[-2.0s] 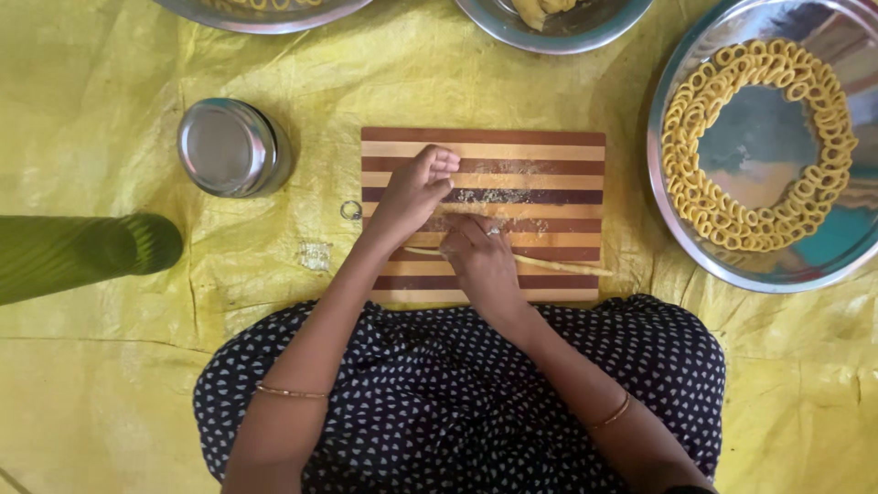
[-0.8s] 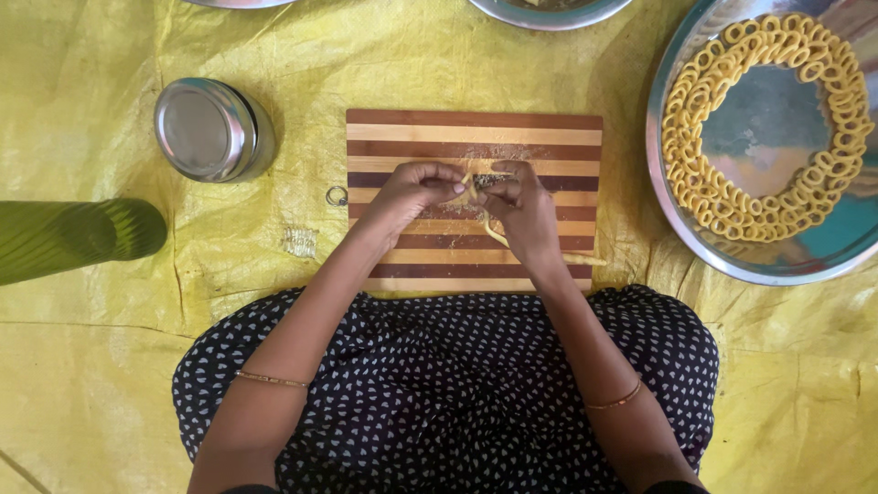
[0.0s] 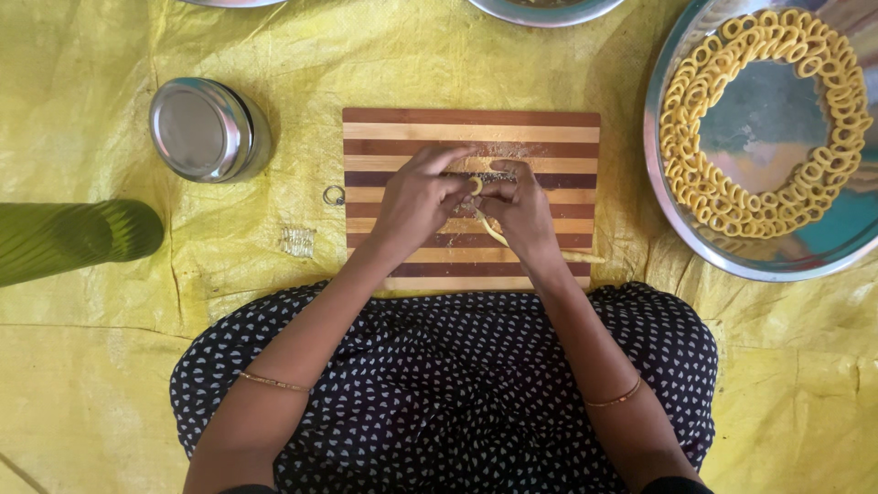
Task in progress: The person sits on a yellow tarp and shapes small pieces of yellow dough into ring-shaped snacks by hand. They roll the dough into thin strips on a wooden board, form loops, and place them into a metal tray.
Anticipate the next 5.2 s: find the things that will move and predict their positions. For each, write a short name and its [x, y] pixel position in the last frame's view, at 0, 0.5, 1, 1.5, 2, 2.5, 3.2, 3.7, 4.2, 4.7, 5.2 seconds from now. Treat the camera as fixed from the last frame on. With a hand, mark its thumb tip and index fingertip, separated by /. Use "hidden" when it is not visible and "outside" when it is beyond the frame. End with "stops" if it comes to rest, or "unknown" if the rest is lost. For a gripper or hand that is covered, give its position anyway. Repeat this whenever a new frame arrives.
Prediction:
long yellow dough strip: [502, 239] [504, 240] [540, 252] [530, 244] stops
small yellow dough ring: hidden hidden [449, 148] [460, 159] [467, 163] [456, 155] [463, 161] [464, 165] [456, 153] [457, 152] [473, 181]
left hand: [461, 191]/[474, 189] [454, 208]/[462, 189] [448, 151]/[452, 145] [464, 168]/[462, 167] [469, 183]/[468, 181] [462, 156]/[460, 161] [451, 147]/[462, 168] [458, 157]/[469, 156] [454, 154]/[461, 158] [456, 159]/[461, 159] [472, 193]/[466, 187]
right hand: [482, 199]/[496, 163] [480, 198]/[496, 163] [481, 202]/[455, 198] [485, 188]/[473, 175] [476, 184]/[475, 170] [483, 198]/[471, 193] [477, 210]/[467, 203] [476, 211]/[467, 205] [476, 210]/[468, 205] [479, 209]/[467, 203] [468, 200]/[472, 161]

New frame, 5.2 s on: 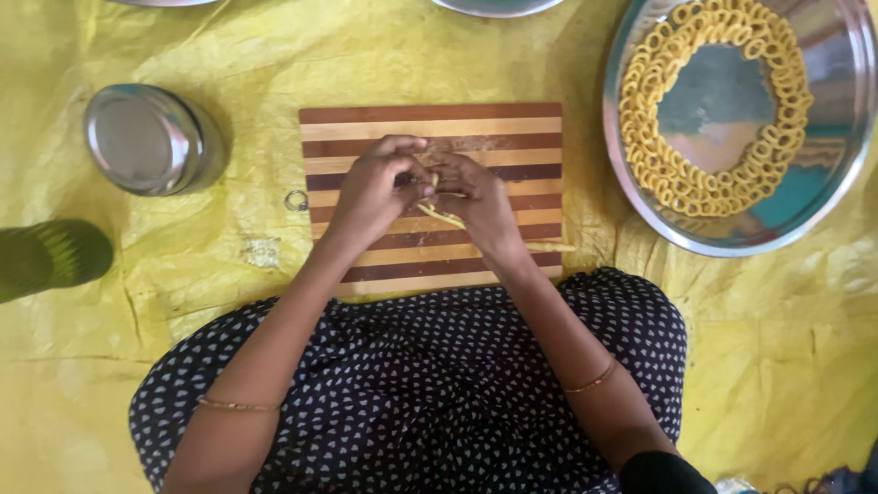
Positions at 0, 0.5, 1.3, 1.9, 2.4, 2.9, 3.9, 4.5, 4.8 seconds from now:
long yellow dough strip: [473, 231] [473, 231] [473, 231] [473, 231] [473, 231] [457, 225] [444, 229] [525, 373] [460, 320]
small yellow dough ring: [432, 178] [457, 171] [686, 104] [678, 99] hidden hidden hidden hidden hidden
left hand: [433, 191]/[426, 185] [416, 154]/[415, 156] [417, 147]/[418, 145] [418, 149]/[417, 150] [419, 147]/[417, 147] [418, 153]/[417, 150] [437, 236]/[451, 179] [511, 298]/[515, 256] [424, 233]/[437, 211]
right hand: [429, 199]/[430, 159] [469, 173]/[454, 145] [696, 106]/[719, 63] [686, 99]/[710, 60] [699, 82]/[712, 52] [452, 227]/[456, 205] [461, 210]/[461, 184] [550, 282]/[559, 272] [562, 238]/[556, 234]

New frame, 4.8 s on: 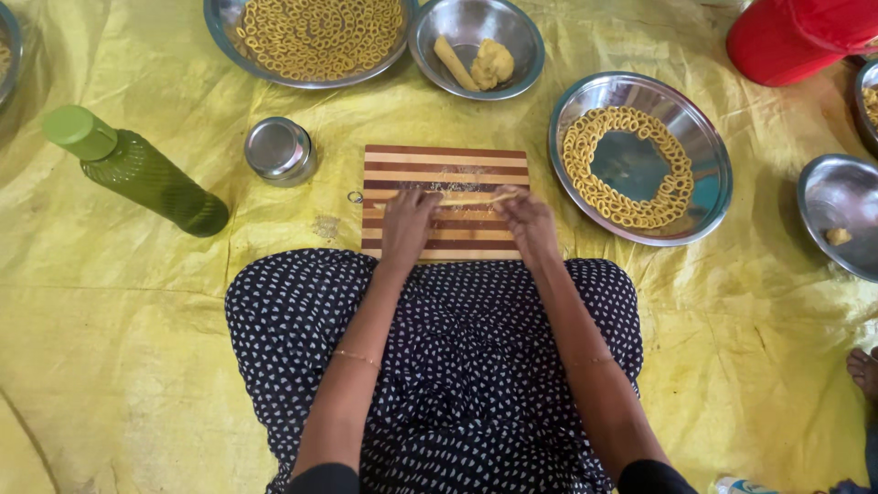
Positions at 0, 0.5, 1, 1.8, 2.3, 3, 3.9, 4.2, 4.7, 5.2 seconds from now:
long yellow dough strip: [450, 202] [436, 206] [430, 194] [422, 198] [413, 217] [411, 222] [412, 220] [403, 224] stops
left hand: [433, 209]/[440, 194] [418, 199]/[421, 183] [505, 179]/[471, 151] [508, 210]/[476, 174] [432, 195]/[403, 172] [469, 192]/[446, 168] [495, 229]/[470, 195] [498, 178]/[468, 147] [500, 222]/[472, 187] [501, 188]/[469, 159]
right hand: [512, 201]/[507, 195] [510, 207]/[504, 201] [516, 146]/[510, 145] [511, 156]/[506, 148] [481, 180]/[474, 176] [484, 176]/[486, 170] [486, 168]/[487, 165] [496, 166]/[496, 160] [507, 159]/[510, 150] [511, 161]/[512, 151]

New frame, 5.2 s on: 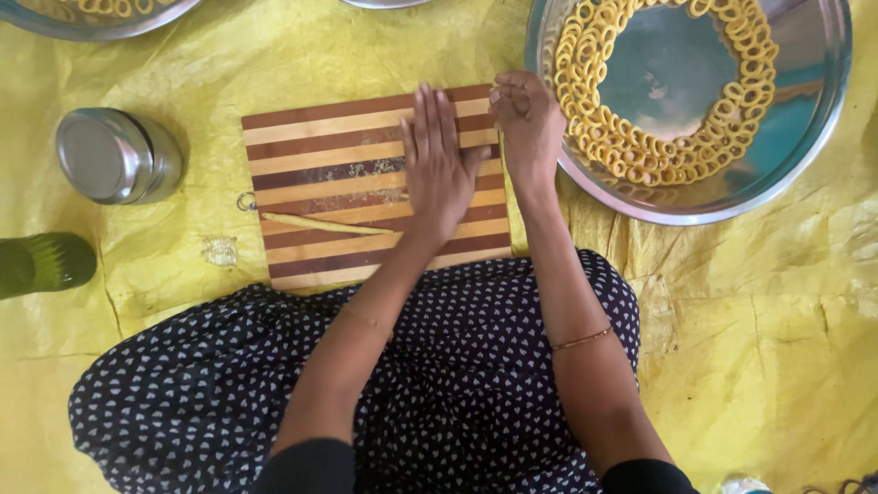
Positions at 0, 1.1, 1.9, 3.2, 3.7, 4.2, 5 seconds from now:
long yellow dough strip: [343, 226] [305, 269] stops
small yellow dough ring: hidden [435, 217] [414, 264] [394, 260] [395, 263] [396, 259] [397, 267]
left hand: [489, 143]/[438, 95] [283, 285]/[286, 247] [404, 271]/[408, 258] [396, 262]/[395, 247] [393, 276]/[393, 259] [397, 271]/[396, 257] [387, 283]/[389, 274]
right hand: [501, 98]/[503, 79] [453, 221]/[453, 205] [429, 277]/[426, 264] [408, 285]/[405, 268] [406, 275]/[407, 262] stops

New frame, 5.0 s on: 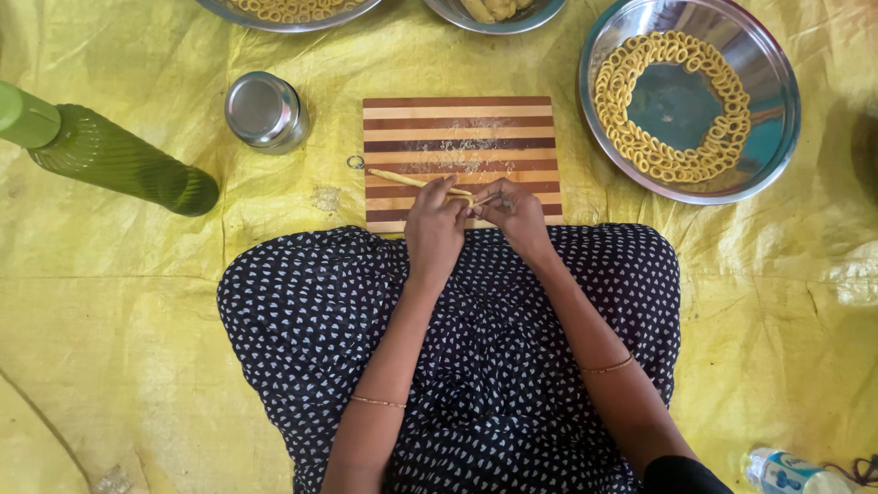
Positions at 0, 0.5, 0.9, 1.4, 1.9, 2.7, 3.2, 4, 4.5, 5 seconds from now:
small yellow dough ring: [469, 200] [461, 192] [459, 194] [464, 203] [467, 198] [463, 197] [462, 205] [464, 199] [488, 163] [671, 131]
left hand: [461, 211]/[463, 205] [462, 197]/[467, 195] [463, 201]/[465, 199] [462, 190]/[469, 204] [466, 201]/[471, 199] [463, 201]/[470, 200] [461, 212]/[461, 209] [460, 205]/[459, 199] [427, 186]/[428, 183] [297, 151]/[307, 147]
right hand: [475, 208]/[477, 200] [505, 192]/[490, 183] [498, 198]/[486, 182] [496, 200]/[485, 183] [496, 200]/[483, 183] [492, 200]/[482, 183] [470, 215]/[464, 196] [472, 207]/[460, 192] [513, 163]/[496, 151] [684, 128]/[678, 115]

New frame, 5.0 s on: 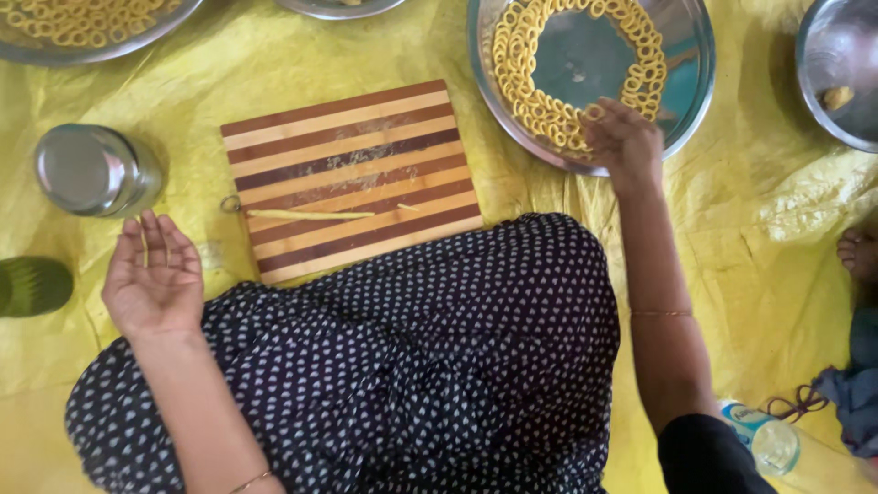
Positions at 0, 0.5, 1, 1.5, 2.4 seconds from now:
small yellow dough ring: [594, 114] [637, 56] hidden hidden hidden
steel tray with a circle of dough rings: [590, 60] [590, 60] [590, 60] [549, 64] [480, 6]
left hand: [120, 236]/[133, 225] [156, 219]/[173, 212] [168, 217]/[185, 211] [170, 223]/[184, 214] [176, 225]/[189, 212]
right hand: [608, 111]/[600, 94] [651, 40]/[630, 20] [691, 44]/[681, 10] [617, 89]/[652, 74] [540, 78]/[581, 70]

